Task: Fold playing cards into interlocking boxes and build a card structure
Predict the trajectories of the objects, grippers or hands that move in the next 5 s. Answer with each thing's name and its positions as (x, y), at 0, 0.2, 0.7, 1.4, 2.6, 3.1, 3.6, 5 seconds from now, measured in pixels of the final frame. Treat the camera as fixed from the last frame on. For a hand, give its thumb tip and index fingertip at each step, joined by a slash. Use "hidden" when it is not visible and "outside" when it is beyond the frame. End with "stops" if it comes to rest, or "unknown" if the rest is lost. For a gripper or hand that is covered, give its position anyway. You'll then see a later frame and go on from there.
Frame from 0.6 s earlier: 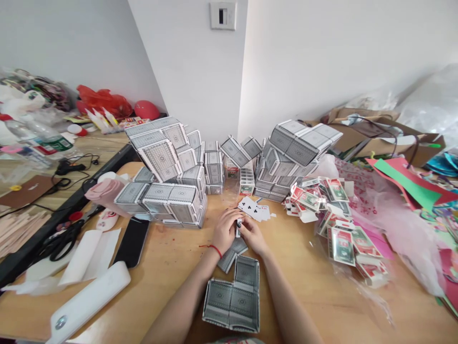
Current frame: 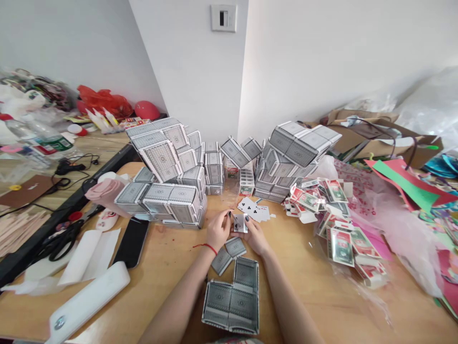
left hand: (228, 219)/(232, 212) (227, 219)/(228, 212) (238, 232)/(238, 229) (237, 235)/(237, 230) (235, 235)/(237, 229) (235, 237)/(237, 231) (236, 237)/(236, 234) (240, 234)/(238, 216)
right hand: (247, 219)/(238, 219) (249, 219)/(244, 218) (245, 220)/(246, 225) (238, 226)/(238, 217) (239, 229)/(238, 215) (239, 229)/(238, 219) (239, 228)/(237, 219) (244, 228)/(245, 213)

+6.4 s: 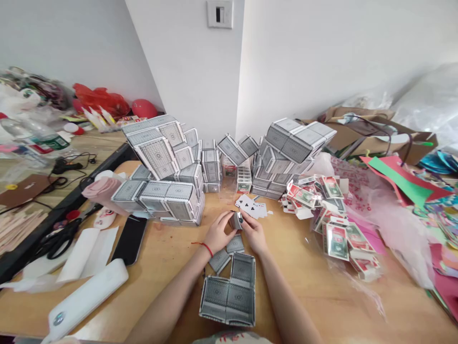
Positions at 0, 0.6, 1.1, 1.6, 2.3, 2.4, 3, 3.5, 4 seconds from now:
left hand: (235, 230)/(234, 214) (234, 230)/(235, 215) (234, 230)/(235, 214) (232, 227)/(232, 212) (234, 229)/(235, 215) (236, 229)/(235, 214) (232, 216)/(231, 224) (226, 227)/(227, 223) (232, 258)/(234, 235)
right hand: (241, 222)/(240, 211) (241, 221)/(239, 221) (244, 221)/(241, 224) (239, 228)/(237, 221) (241, 227)/(238, 226) (242, 225)/(242, 226) (237, 227)/(239, 228) (242, 220)/(240, 213) (257, 218)/(257, 211)

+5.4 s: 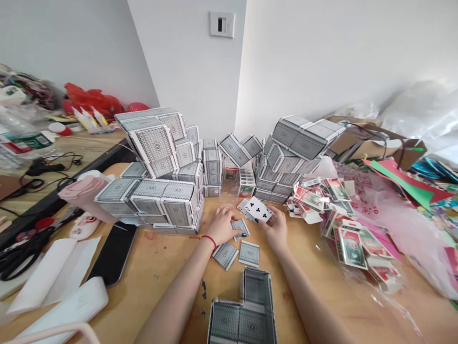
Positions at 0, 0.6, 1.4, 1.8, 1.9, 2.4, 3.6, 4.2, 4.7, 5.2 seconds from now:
folded playing-card square: (240, 228) (231, 211) (230, 213) (232, 213) (232, 214) (232, 215) (233, 219) (239, 225) (228, 215) (227, 211)
folded playing-card square: (249, 253) (249, 253) (249, 253) (249, 253) (249, 253) (249, 253) (249, 253) (249, 253) (247, 254) (262, 221)
clubs playing card: (258, 210) (259, 211) (250, 219) (248, 221) (247, 221) (247, 221) (246, 226) (248, 227) (241, 216) (241, 209)
left hand: (242, 235)/(237, 222) (229, 209)/(230, 204) (228, 208)/(231, 204) (229, 208)/(231, 205) (229, 208)/(230, 205) (229, 209)/(230, 208) (238, 223)/(240, 215) (237, 226)/(246, 217) (227, 216)/(230, 205) (225, 211)/(227, 204)
right hand: (261, 220)/(267, 208) (266, 215)/(257, 221) (255, 218)/(255, 224) (252, 222)/(251, 226) (252, 221)/(251, 224) (252, 221)/(251, 223) (252, 224)/(248, 226) (250, 224)/(248, 227) (250, 262)/(247, 239) (263, 219)/(263, 213)

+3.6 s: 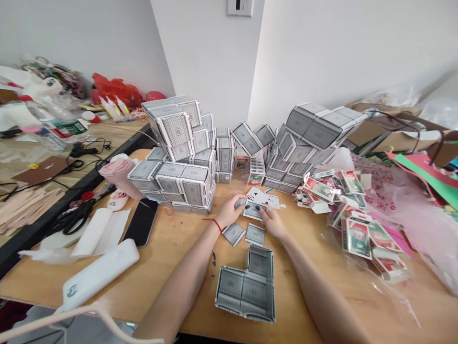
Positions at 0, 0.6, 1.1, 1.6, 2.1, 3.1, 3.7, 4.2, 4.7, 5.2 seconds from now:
folded playing-card square: (255, 234) (255, 234) (254, 233) (270, 207) (269, 204) (268, 208) (267, 209) (261, 208) (258, 210) (256, 210)
clubs playing card: (253, 210) (255, 211) (249, 201) (250, 195) (253, 198) (253, 206) (254, 207) (249, 205) (250, 207) hidden
left hand: (246, 207)/(248, 200) (245, 210)/(254, 202) (236, 200)/(239, 191) (234, 196)/(237, 190) (237, 196)/(239, 192) (239, 201)/(242, 198) stops
right hand: (258, 209)/(255, 211) (257, 209)/(255, 212) (255, 241)/(253, 222) (269, 204)/(270, 200) (268, 209)/(270, 199) (267, 210)/(267, 200) (264, 211)/(264, 203) (258, 210)/(259, 203) (255, 209)/(258, 203) (254, 209)/(256, 204)

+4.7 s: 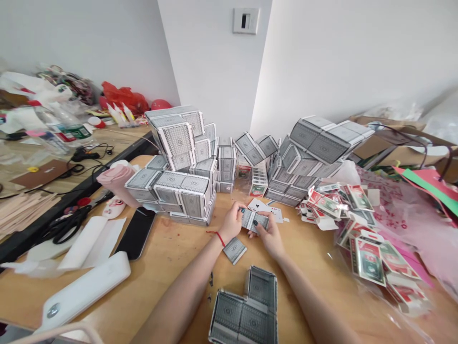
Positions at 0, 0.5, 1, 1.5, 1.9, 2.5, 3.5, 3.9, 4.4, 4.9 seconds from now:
folded playing-card square: (246, 218) (246, 218) (245, 208) (240, 208) (239, 206) (238, 206) (239, 205) (241, 207) (242, 208) (236, 202)
folded playing-card square: (260, 224) (258, 224) (257, 221) (238, 225) (235, 222) (235, 223) (237, 223) (238, 225) (240, 227) (236, 220)
three of clubs playing card: (258, 205) (258, 205) (258, 205) (262, 210) (262, 211) (258, 220) (254, 231) (253, 231) (251, 231) (247, 223)
left hand: (240, 213)/(246, 209) (241, 213)/(246, 209) (243, 209)/(244, 209) (239, 205)/(240, 204) (238, 202)/(239, 202) (237, 203)/(239, 202) (236, 204)/(236, 202) (239, 205)/(238, 203) (240, 206)/(240, 203) (234, 201)/(234, 200)
right hand: (257, 222)/(261, 216) (256, 223)/(259, 217) (266, 220)/(264, 213) (264, 219)/(272, 211) (265, 222)/(272, 211) (269, 220)/(266, 228) (262, 224)/(262, 236) (260, 224)/(260, 235) (254, 222)/(252, 231) (258, 222)/(256, 236)

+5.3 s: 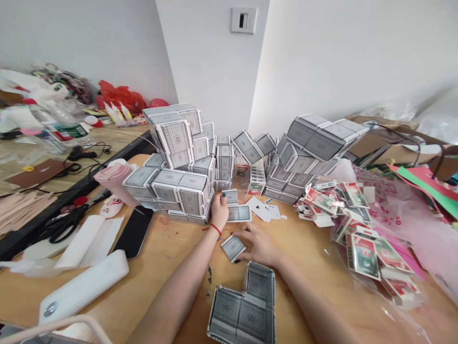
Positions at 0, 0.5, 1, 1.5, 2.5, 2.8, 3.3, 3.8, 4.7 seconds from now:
folded playing-card square: (230, 197) (229, 196) (229, 195) (233, 197) (238, 201) (240, 203) stops
folded playing-card square: (233, 214) (232, 213) (232, 212) (234, 214) (237, 220) (238, 222) (241, 223) stops
folded playing-card square: (233, 247) (259, 220) (259, 220) (258, 221) (258, 227) (257, 227) (256, 228) stops
three of clubs playing card: (244, 213) (242, 212) (244, 212) (243, 216) (245, 223) (245, 224) hidden hidden hidden
left hand: (224, 197)/(227, 196) (222, 196)/(225, 194) (223, 196)/(224, 194) (226, 197)/(227, 194) (231, 200)/(233, 195) (233, 202)/(234, 197) (235, 203)/(237, 198) stops
right hand: (239, 263)/(234, 235) (256, 229)/(263, 212) (255, 229)/(259, 212) (254, 229)/(258, 211) (252, 236)/(251, 216) (252, 237)/(251, 216) (252, 237)/(252, 218) stops

